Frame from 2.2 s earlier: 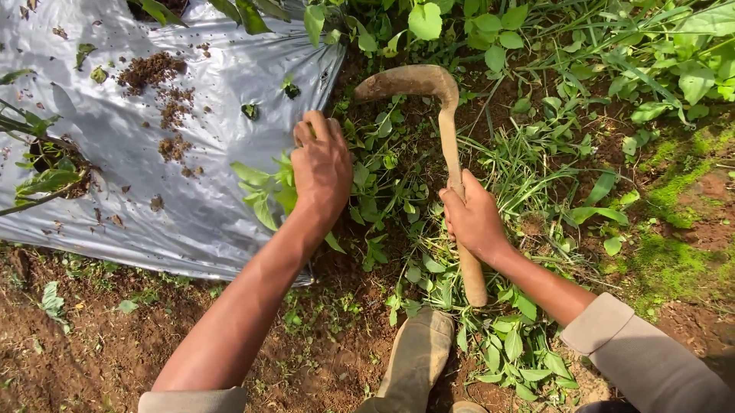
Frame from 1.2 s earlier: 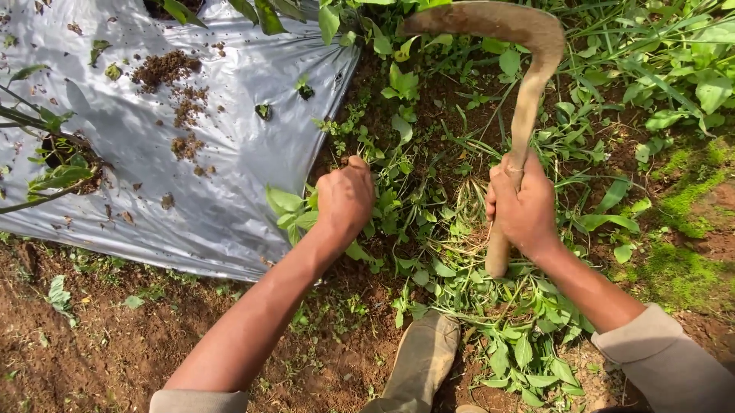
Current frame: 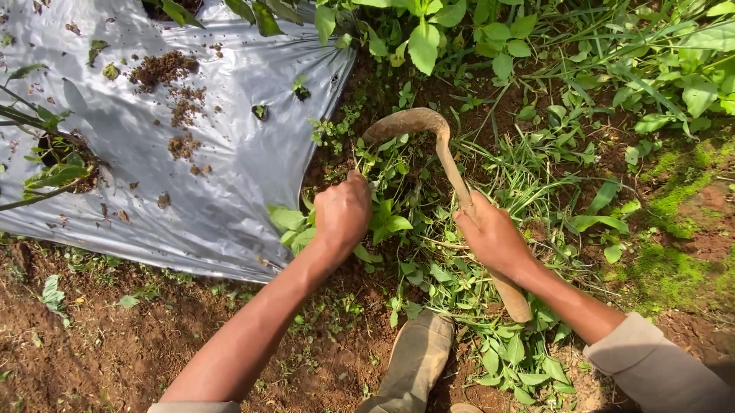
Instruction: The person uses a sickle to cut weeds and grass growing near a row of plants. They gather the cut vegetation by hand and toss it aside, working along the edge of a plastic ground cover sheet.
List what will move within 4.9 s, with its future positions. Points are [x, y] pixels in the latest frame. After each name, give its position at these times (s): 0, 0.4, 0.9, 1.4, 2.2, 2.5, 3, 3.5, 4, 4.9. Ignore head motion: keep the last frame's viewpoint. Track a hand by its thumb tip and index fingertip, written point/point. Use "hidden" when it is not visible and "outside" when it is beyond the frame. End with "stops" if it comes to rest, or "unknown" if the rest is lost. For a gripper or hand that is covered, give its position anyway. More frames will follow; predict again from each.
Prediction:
sickle with wooden handle: [456, 181] [455, 197] [517, 167] [590, 137] [489, 202] [555, 148] [536, 170] [560, 167] [558, 117] [547, 126]
bunch of broad-leaved weeds: [301, 227] [329, 248] [391, 287] [410, 253] [411, 254] [418, 278] [431, 271] stops
left hand: [363, 180]/[360, 189] [394, 226]/[390, 226] [407, 209]/[419, 188] [415, 147]/[417, 136] [410, 171]/[400, 170] [401, 249]/[423, 226] [458, 247]/[435, 208] [472, 192]/[468, 176] [398, 124]/[406, 103] [412, 182]/[407, 186]
right hand: [464, 218]/[459, 222] [469, 240]/[465, 220] [511, 206]/[506, 207] [548, 178]/[547, 179] [489, 225]/[482, 224] [533, 185]/[529, 188] [522, 205]/[522, 209] [541, 199]/[537, 203] [521, 150]/[516, 151] [511, 165]/[509, 169]

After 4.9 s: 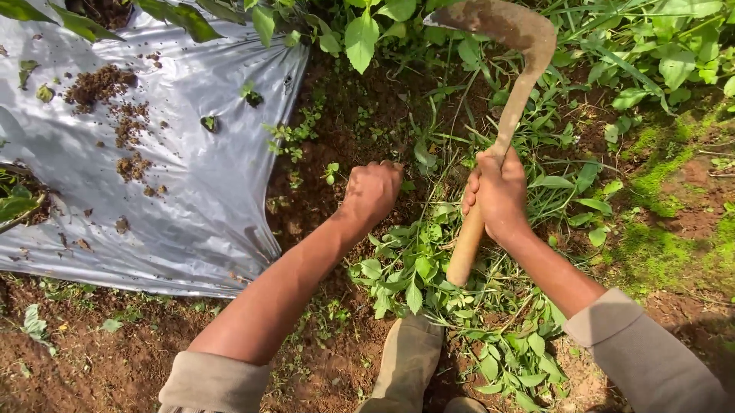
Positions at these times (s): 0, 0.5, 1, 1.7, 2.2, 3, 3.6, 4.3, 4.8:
sickle with wooden handle: [511, 115] [500, 117] [477, 161] [480, 153] [517, 185] [528, 178] [551, 151] [498, 189] [648, 180]
left hand: [382, 182]/[378, 186] [377, 179]/[376, 166] [327, 187]/[335, 154] [383, 223]/[383, 228] [420, 206]/[428, 174] [420, 199]/[406, 176] [414, 168]/[415, 160] [425, 162]/[427, 174] [425, 225]/[423, 217]
right hand: [478, 159]/[476, 163] [478, 160]/[474, 160] [482, 193]/[494, 176] [479, 189]/[472, 189] [522, 208]/[527, 203] [532, 207]/[534, 198] [540, 184]/[532, 180] [506, 213]/[506, 201] [612, 212]/[606, 206]

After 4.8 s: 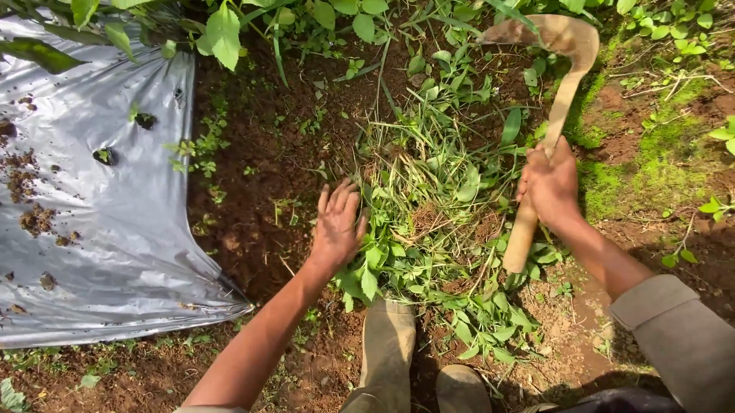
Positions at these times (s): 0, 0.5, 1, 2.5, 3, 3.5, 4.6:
sickle with wooden handle: [558, 115] [566, 110] [538, 111] [600, 165] [566, 128] [483, 207] outside
pile of cut grass and weeds: [427, 218] [427, 218] [425, 223] [334, 191] [351, 206] [350, 210] hidden
left hand: [364, 207]/[362, 199] [445, 215]/[433, 175] [453, 219]/[440, 174] [384, 248]/[377, 219] [444, 194]/[439, 162] [434, 177]/[415, 143] outside
right hand: [532, 155]/[527, 150] [540, 140]/[532, 139] [515, 133]/[512, 138] [579, 184]/[579, 188] [542, 153]/[531, 151] [482, 241]/[477, 235] outside

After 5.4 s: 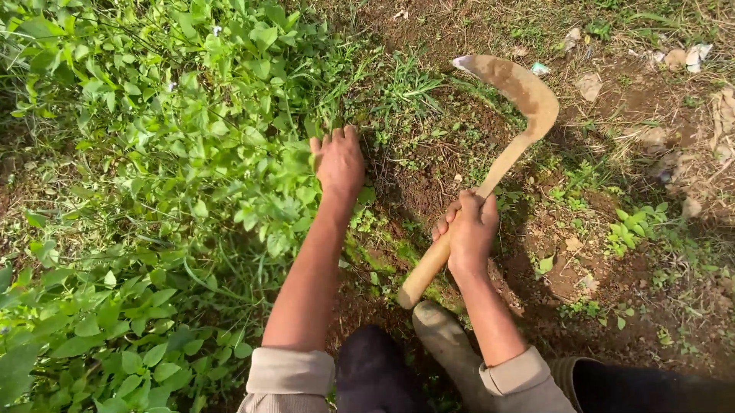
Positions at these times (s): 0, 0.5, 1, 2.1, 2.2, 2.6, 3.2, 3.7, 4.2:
sickle with wooden handle: [502, 164] [455, 177] [430, 215] [430, 214] [429, 204] [435, 180] [390, 216] [395, 203] [393, 234]
handful of leafy green weeds: [322, 172] [322, 172] [322, 172] [322, 172] [322, 172] [329, 197] [335, 210] [327, 216] [336, 227]
left hand: [346, 151]/[350, 136] [349, 163]/[349, 162] [348, 192]/[349, 191] [317, 216]/[315, 214] [334, 203]/[329, 188] [329, 184]/[317, 178] [326, 196]/[326, 198] [325, 204]/[326, 211] [335, 179]/[312, 183]
right hand: [460, 195]/[457, 196] [423, 216]/[421, 211] [415, 254]/[416, 242] [414, 259]/[411, 255] [412, 245]/[408, 241] [408, 221]/[404, 214] [389, 239]/[394, 236] [393, 234]/[389, 233] [396, 260]/[395, 252]

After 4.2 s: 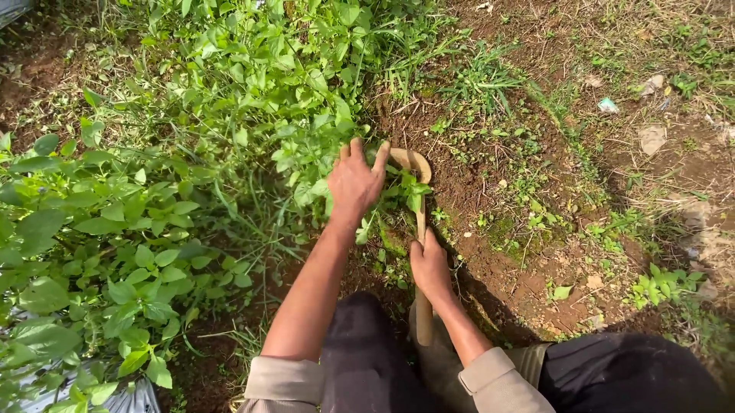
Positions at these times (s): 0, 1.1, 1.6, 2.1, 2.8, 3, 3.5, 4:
sickle with wooden handle: [421, 218] [428, 218] [423, 218] [411, 230] [410, 227] [424, 216] [421, 108] [409, 152]
handful of leafy green weeds: [385, 189] [369, 212] [366, 217] [358, 216] [329, 241] [300, 251] hidden hidden
left hand: [387, 147]/[362, 145] [384, 193]/[367, 196] [385, 192]/[370, 204] [374, 208]/[362, 212] [337, 232]/[334, 228] [313, 247]/[309, 236] [324, 270]/[315, 258] [369, 157]/[369, 121]
right hand: [417, 244]/[417, 236] [417, 246]/[427, 239] [413, 246]/[414, 247] [406, 255]/[412, 251] [405, 252]/[404, 255] [412, 243]/[410, 247] [409, 144]/[408, 140] [388, 187]/[388, 184]

